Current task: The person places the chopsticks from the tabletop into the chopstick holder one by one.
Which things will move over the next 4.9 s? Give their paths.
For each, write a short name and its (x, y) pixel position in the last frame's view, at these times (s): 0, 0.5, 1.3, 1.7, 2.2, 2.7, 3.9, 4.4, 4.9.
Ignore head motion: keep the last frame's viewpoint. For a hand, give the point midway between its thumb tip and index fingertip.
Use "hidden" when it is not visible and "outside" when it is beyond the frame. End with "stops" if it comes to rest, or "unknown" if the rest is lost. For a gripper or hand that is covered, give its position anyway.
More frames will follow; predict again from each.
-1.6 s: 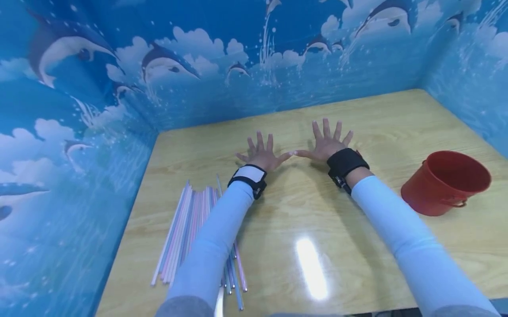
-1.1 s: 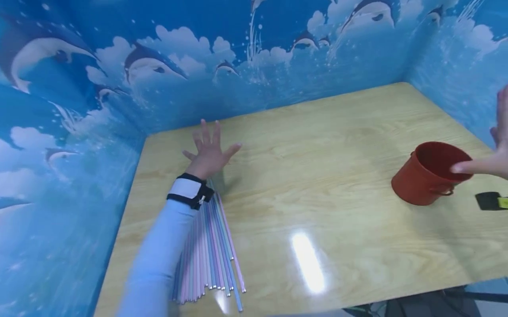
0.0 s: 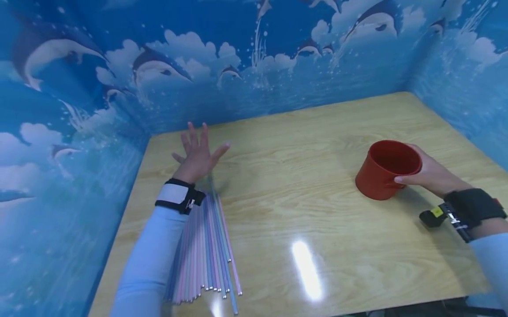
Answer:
red chopstick holder: (387, 169) (380, 167) (373, 170) stops
pink chopstick: (229, 242) (229, 242) (229, 242) (222, 244) (223, 241) (235, 193) (384, 133) (372, 136) (361, 136)
left hand: (214, 134) (211, 136) (212, 210) (220, 211) (226, 207) (238, 160) (387, 122) (372, 127) (335, 134)
right hand: (395, 161) (391, 159) (385, 162) stops

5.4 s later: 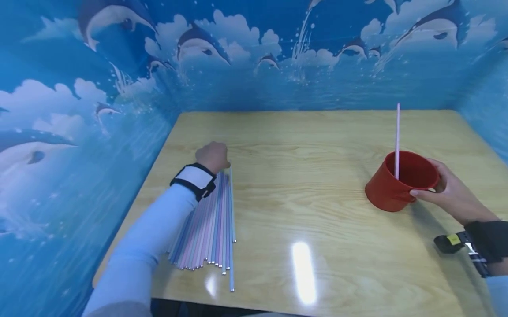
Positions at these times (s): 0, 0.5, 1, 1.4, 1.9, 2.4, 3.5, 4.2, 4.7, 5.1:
pale green chopstick: (233, 203) (231, 203) (240, 197) (292, 116) (423, 84) (402, 129) (404, 145) stops
left hand: (228, 164) (231, 178) (249, 170) (299, 96) (424, 64) (405, 118) (232, 157) (228, 181) (231, 178) (236, 178)

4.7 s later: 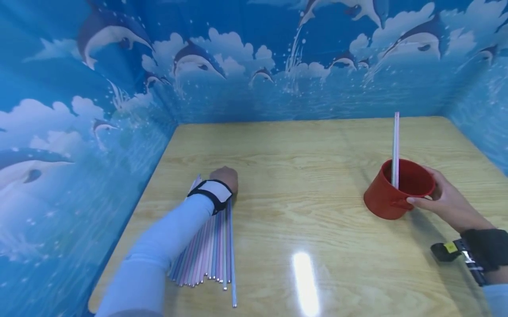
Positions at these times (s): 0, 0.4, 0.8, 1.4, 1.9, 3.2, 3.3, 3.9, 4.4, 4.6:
purple chopstick: (228, 235) (231, 230) (234, 219) (240, 185) (293, 123) (410, 142) (412, 135) (402, 145) (395, 144) (395, 144)
left hand: (228, 188) (234, 188) (238, 173) (243, 136) (294, 67) (425, 111) (431, 102) (415, 120) (350, 126) (278, 153)

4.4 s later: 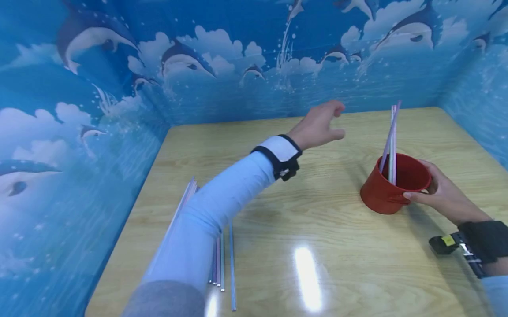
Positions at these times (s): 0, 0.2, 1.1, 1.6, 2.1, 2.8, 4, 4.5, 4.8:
blue chopstick: (233, 254) (233, 254) (226, 251) (244, 216) (298, 120) (412, 133) (388, 144) stops
pale green chopstick: (221, 242) (221, 242) (221, 242) (221, 242) (221, 242) (221, 242) (221, 242) (221, 242) (211, 244)
left hand: (342, 123) (271, 153) (232, 204) (253, 170) (297, 70) (429, 97) (262, 173) (218, 204) (220, 205)

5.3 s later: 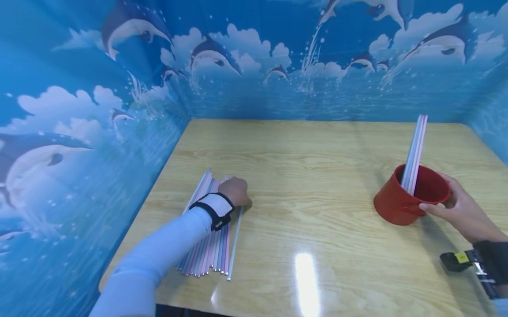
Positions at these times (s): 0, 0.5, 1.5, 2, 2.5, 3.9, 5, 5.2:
pale green chopstick: (237, 232) (273, 162) (429, 143) (419, 150) hidden hidden hidden hidden
pink chopstick: (228, 231) (228, 231) (228, 231) (228, 231) (228, 231) (228, 232) (401, 89) (441, 112)
left hand: (245, 202) (277, 135) (431, 139) (385, 139) (235, 180) (235, 198) (407, 85) (448, 107)

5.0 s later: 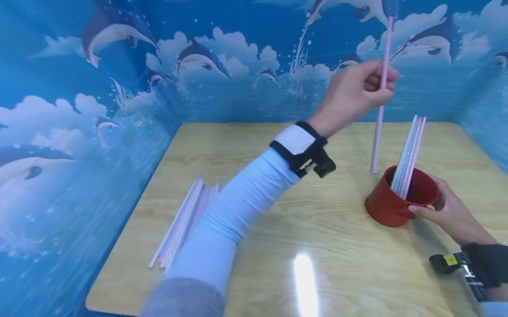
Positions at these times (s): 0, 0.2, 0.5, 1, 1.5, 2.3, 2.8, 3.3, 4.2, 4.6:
pink chopstick: (383, 94) (425, 116) (421, 142) (410, 155) hidden hidden hidden hidden hidden hidden
purple chopstick: (214, 235) (214, 235) (214, 235) (214, 235) (214, 235) (228, 231) (294, 149) (405, 132) (407, 153) hidden
left hand: (390, 89) (432, 110) (426, 146) (398, 153) (256, 172) (242, 196) (291, 113) (412, 103) (337, 157) (231, 192)

